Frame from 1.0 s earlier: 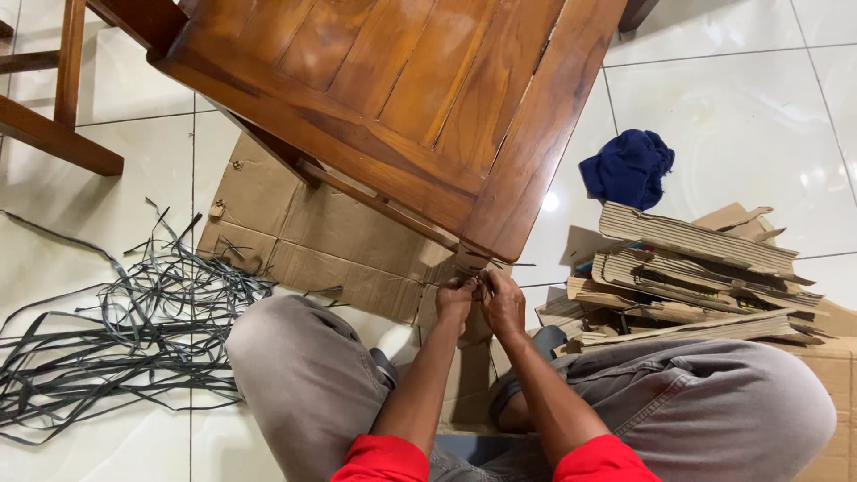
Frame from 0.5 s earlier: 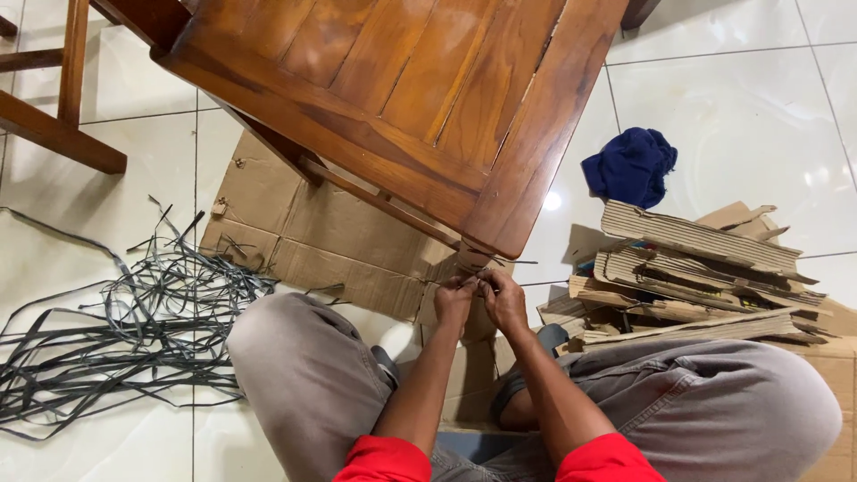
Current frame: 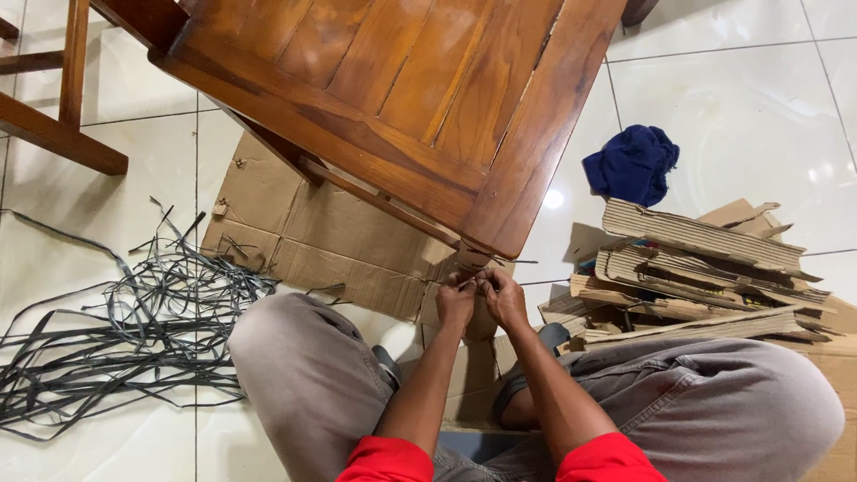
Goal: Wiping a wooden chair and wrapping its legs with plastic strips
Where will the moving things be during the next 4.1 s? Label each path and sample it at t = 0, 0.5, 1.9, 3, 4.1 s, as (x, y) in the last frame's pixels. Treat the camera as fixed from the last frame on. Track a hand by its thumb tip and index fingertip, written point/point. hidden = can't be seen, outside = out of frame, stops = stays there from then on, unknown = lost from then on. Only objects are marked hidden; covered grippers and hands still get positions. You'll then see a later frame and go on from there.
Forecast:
thin black plastic strip: (475, 277) (477, 274) (481, 276) (481, 278) (450, 274)
left hand: (472, 282)/(467, 277) (475, 279)/(471, 277) (471, 276)/(475, 275) (475, 279)/(467, 277) (189, 83)/(199, 100)
right hand: (482, 283)/(478, 277) (482, 283)/(480, 278) (493, 285)/(494, 282) (500, 290)/(501, 286) (468, 236)/(535, 181)

